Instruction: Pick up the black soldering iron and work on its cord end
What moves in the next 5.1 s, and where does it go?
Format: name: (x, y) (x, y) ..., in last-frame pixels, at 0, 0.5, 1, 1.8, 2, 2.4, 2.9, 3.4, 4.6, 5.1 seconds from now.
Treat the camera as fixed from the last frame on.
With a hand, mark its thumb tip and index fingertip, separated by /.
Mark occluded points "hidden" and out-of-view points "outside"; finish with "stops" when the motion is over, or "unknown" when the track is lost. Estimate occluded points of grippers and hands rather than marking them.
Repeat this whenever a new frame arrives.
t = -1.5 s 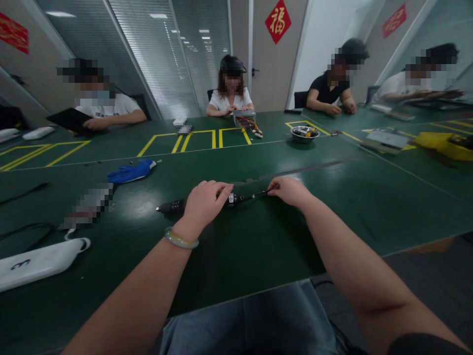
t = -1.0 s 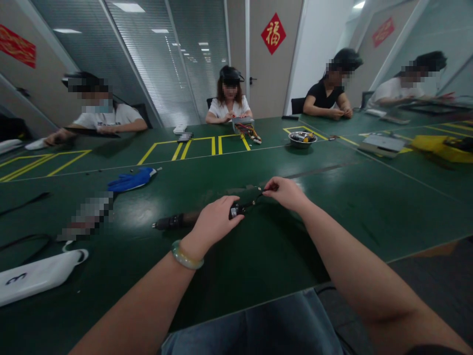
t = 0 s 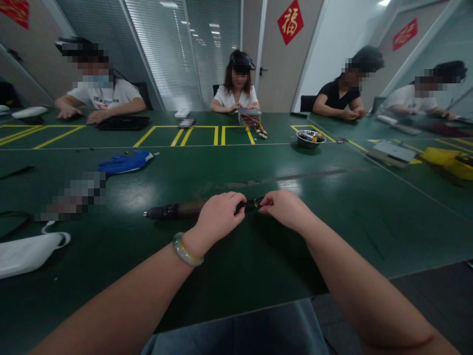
black soldering iron with cord: (195, 210) (196, 210) (196, 210) (195, 210) (195, 210) (196, 210) (196, 208) (196, 209) (375, 200) (365, 194)
left hand: (243, 208)/(246, 204) (243, 209)/(248, 203) (244, 211)/(248, 204) (243, 210)/(248, 204) (243, 210)/(248, 204) (244, 209)/(248, 204) (244, 207)/(248, 203) (245, 210)/(256, 199) (249, 230)/(258, 228) (250, 233)/(259, 232)
right hand: (262, 211)/(262, 209) (256, 207)/(255, 208) (256, 207)/(255, 208) (254, 207)/(253, 208) (253, 208)/(253, 208) (252, 206)/(252, 206) (251, 204)/(247, 198) (251, 201)/(250, 200) (442, 219)/(443, 223) (400, 199)/(400, 206)

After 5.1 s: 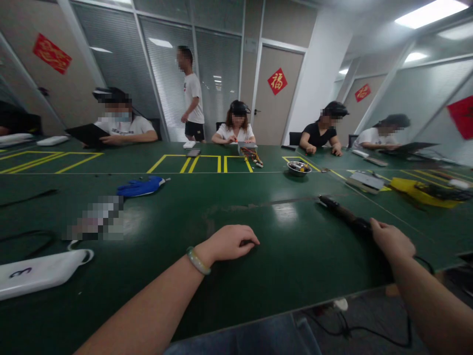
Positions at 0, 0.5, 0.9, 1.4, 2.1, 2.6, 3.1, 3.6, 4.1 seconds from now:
black soldering iron with cord: (346, 215) (308, 197) (222, 210) (210, 220) stops
left hand: (254, 246)/(261, 246) (255, 245)/(262, 244) (243, 217)/(246, 201) (239, 213)/(240, 206) (244, 227)/(247, 218) (245, 225)/(249, 219) stops
right hand: (371, 219)/(375, 225) (328, 201)/(329, 208) (240, 205)/(241, 210) (271, 219)/(264, 214) (268, 208)/(269, 209) (258, 226)/(258, 225) (255, 224)/(255, 224) (254, 223)/(255, 223) (251, 223)/(249, 218)

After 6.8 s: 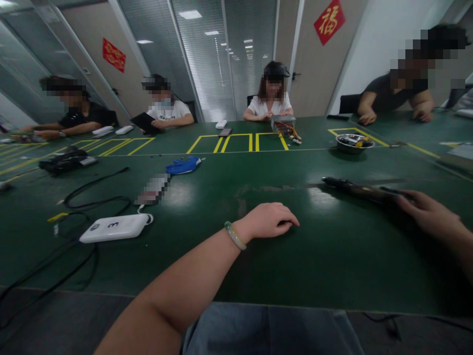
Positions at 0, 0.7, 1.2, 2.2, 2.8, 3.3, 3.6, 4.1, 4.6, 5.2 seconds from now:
left hand: (291, 224)/(300, 226) (272, 191)/(273, 178) (275, 208)/(278, 197) (279, 215)/(284, 206) (280, 214)/(282, 208) (279, 215)/(281, 213) (280, 215)/(282, 212) (280, 214)/(283, 213) (280, 215)/(285, 212) (279, 213)/(281, 211)

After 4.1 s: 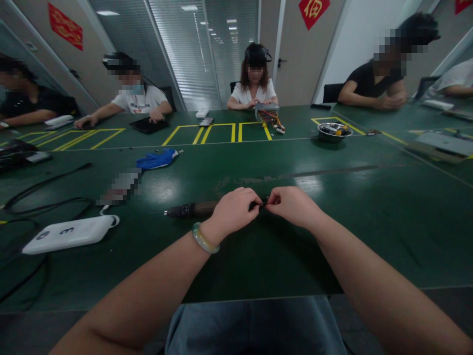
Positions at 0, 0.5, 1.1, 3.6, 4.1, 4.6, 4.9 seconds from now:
black soldering iron with cord: (211, 208) (212, 209) (220, 209) (392, 189) (392, 189) (329, 177) (211, 182)
left hand: (258, 207)/(261, 205) (258, 207)/(263, 204) (256, 205)/(259, 204) (265, 219)/(274, 219) (265, 218)/(274, 217) (270, 214)/(283, 206) (258, 193)/(263, 174)
right hand: (269, 206)/(271, 206) (267, 205)/(270, 206) (265, 204)/(262, 196) unknown

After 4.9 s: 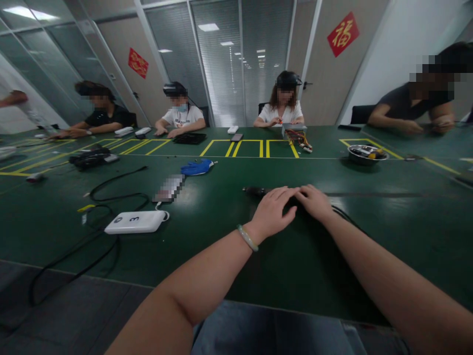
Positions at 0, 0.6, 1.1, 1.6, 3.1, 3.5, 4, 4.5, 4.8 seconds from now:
black soldering iron with cord: (276, 194) (266, 203) (277, 204) (270, 203) (267, 203) stops
left hand: (295, 208)/(301, 191) (291, 212)/(295, 199) (289, 214)/(293, 207) (285, 210)/(288, 206) stops
right hand: (296, 192)/(297, 196) (320, 236)/(314, 231) (322, 193)/(322, 193) (297, 209)/(295, 209) (292, 211)/(290, 201) (292, 213)/(294, 210) (294, 210)/(293, 211) stops

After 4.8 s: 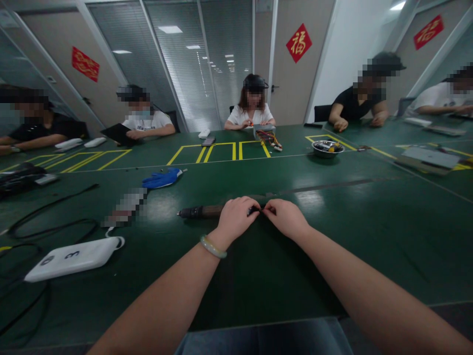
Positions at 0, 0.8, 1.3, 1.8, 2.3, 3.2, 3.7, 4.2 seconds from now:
black soldering iron with cord: (221, 211) (220, 211) (250, 204) (333, 206) (418, 207) (325, 191) (228, 211) (226, 212)
left hand: (258, 213)/(258, 209) (257, 212)/(260, 207) (260, 218)/(266, 217) (268, 230)/(273, 230) (269, 230)/(274, 229) (272, 225)/(283, 218) (261, 217)/(258, 187) (258, 216)/(262, 202)
right hand: (266, 210)/(266, 212) (266, 209)/(268, 212) (297, 204)/(299, 207) unknown

